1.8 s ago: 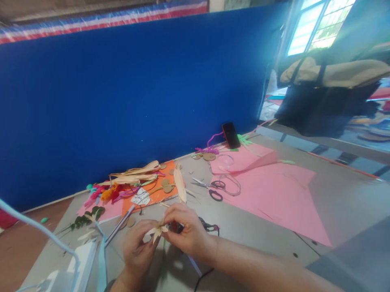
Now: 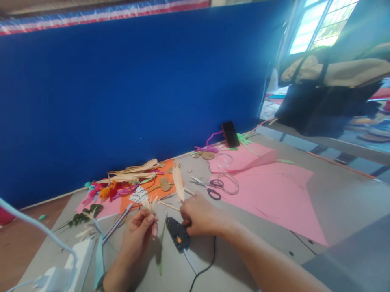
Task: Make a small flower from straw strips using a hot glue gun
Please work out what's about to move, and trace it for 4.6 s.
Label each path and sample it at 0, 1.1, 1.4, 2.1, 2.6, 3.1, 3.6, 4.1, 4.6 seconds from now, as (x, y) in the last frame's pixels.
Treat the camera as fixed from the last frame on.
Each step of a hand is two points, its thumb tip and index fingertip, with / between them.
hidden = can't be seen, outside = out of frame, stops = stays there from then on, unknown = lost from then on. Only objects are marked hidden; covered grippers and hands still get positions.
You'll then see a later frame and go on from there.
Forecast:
small straw flower: (150, 208) (151, 202) (150, 202) (150, 204) (146, 204) (148, 205) (146, 203) stops
black hot glue gun: (177, 234) (177, 208) (177, 212) (171, 199) (167, 204) (166, 208) (201, 167) (206, 159) (197, 164)
left hand: (153, 215)/(151, 220) (151, 207)/(152, 213) (148, 206)/(150, 212) (150, 211)/(150, 214) (148, 211)/(150, 215) (147, 211)/(150, 216) (151, 209)/(144, 211) (148, 207)/(143, 208) (149, 205)/(147, 207)
right hand: (189, 227)/(187, 223) (175, 221)/(175, 221) (179, 225)/(182, 225) (169, 208)/(174, 210) (153, 226)/(163, 217) (150, 234)/(161, 223) (197, 178)/(197, 173) (204, 168)/(205, 161) (190, 172)/(196, 170)

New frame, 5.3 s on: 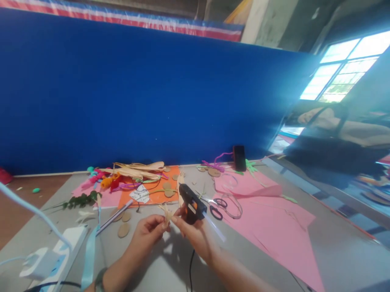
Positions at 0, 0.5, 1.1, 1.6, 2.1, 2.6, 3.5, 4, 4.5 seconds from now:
small straw flower: (168, 214) (168, 215) (161, 209) (156, 204) stops
black hot glue gun: (193, 203) (192, 203) (193, 200) (178, 216) stops
left hand: (168, 223)/(167, 229) (168, 223)/(167, 227) (162, 215)/(161, 221) (154, 209)/(154, 213) (155, 210)/(156, 216) stops
right hand: (173, 216)/(177, 217) (174, 214)/(179, 213) (179, 207)/(179, 213) (173, 223)/(177, 229) (171, 223)/(176, 230) (170, 223)/(177, 234) stops

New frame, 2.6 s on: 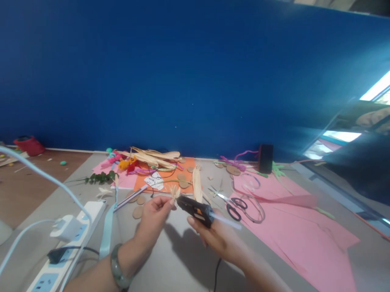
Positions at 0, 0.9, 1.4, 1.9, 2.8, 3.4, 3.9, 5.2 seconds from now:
black hot glue gun: (196, 210) (195, 211) (197, 210) (196, 210) (197, 210) (197, 211) (198, 210) (192, 226)
right hand: (190, 216)/(196, 229) (190, 218)/(195, 229) (191, 217)/(197, 230) (191, 217)/(197, 228) (191, 219)/(198, 227) (192, 217)/(197, 227) (192, 217)/(196, 226) (204, 242)/(200, 223)

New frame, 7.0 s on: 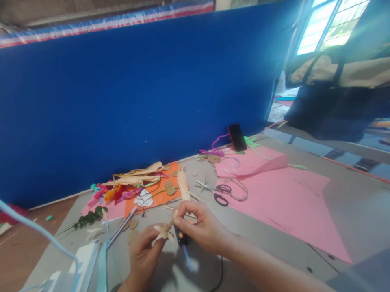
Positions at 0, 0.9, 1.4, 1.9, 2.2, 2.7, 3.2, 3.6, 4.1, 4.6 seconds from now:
small straw flower: (163, 232) (165, 241) (165, 242) (165, 242) (166, 242) (167, 240) (167, 239) (168, 239) (168, 240) (165, 236)
left hand: (164, 235)/(168, 236) (166, 242)/(167, 244) (165, 242)/(167, 241) (168, 241)/(168, 241) (167, 241)/(169, 239) (167, 240)/(170, 242) (168, 239)/(170, 240) (167, 239)/(171, 239) (168, 239)/(170, 245) (165, 236)/(167, 245)
right hand: (174, 219)/(179, 226) (174, 226)/(179, 237) (174, 230)/(178, 239) (173, 231)/(176, 240) (173, 231)/(175, 239) (173, 230)/(176, 238) (172, 230)/(175, 239) (172, 230)/(176, 239) (172, 230)/(174, 237) (174, 233)/(171, 236)

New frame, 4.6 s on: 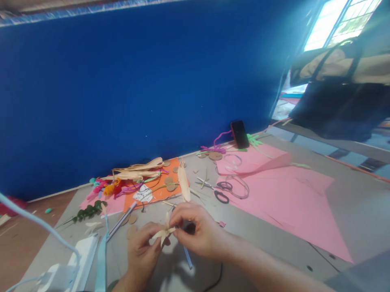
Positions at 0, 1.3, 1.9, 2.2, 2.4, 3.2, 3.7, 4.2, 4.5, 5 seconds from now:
small straw flower: (166, 232) (167, 233) (166, 231) (166, 230) (166, 229) (164, 226) (161, 224) (154, 213) (158, 217) (157, 220)
left hand: (165, 233)/(168, 241) (166, 233)/(168, 241) (165, 233)/(168, 239) (166, 233)/(168, 239) (165, 229)/(168, 238) (162, 228)/(162, 245) (162, 226)/(160, 239) (158, 220)/(156, 224) (161, 222)/(160, 225) (162, 225)/(165, 218)
right hand: (175, 230)/(171, 232) (170, 229)/(172, 235) (168, 228)/(171, 232) (171, 227)/(171, 232) (171, 226)/(171, 231) (169, 226)/(171, 231) (169, 231)/(168, 230) (167, 229)/(168, 225) (161, 232)/(162, 232) (164, 231)/(164, 234)

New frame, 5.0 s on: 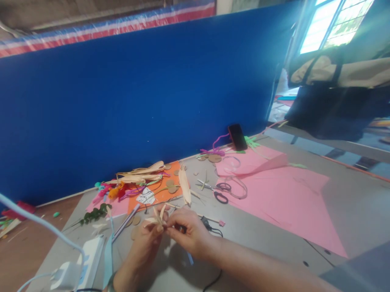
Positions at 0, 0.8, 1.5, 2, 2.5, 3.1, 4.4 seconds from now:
small straw flower: (159, 219) (161, 216) (160, 220) (163, 224) (162, 224) (162, 226) (165, 228)
left hand: (164, 223)/(167, 217) (165, 225)/(163, 225) (162, 223)/(163, 229) (164, 227)/(164, 238) (164, 226)/(166, 237) (166, 229)/(164, 239) (165, 231)/(166, 239)
right hand: (166, 229)/(166, 232) (168, 226)/(168, 230) (168, 225)/(170, 229) (169, 226)/(171, 228) (171, 226)/(171, 229) (168, 229)/(171, 232) (170, 232)/(172, 238)

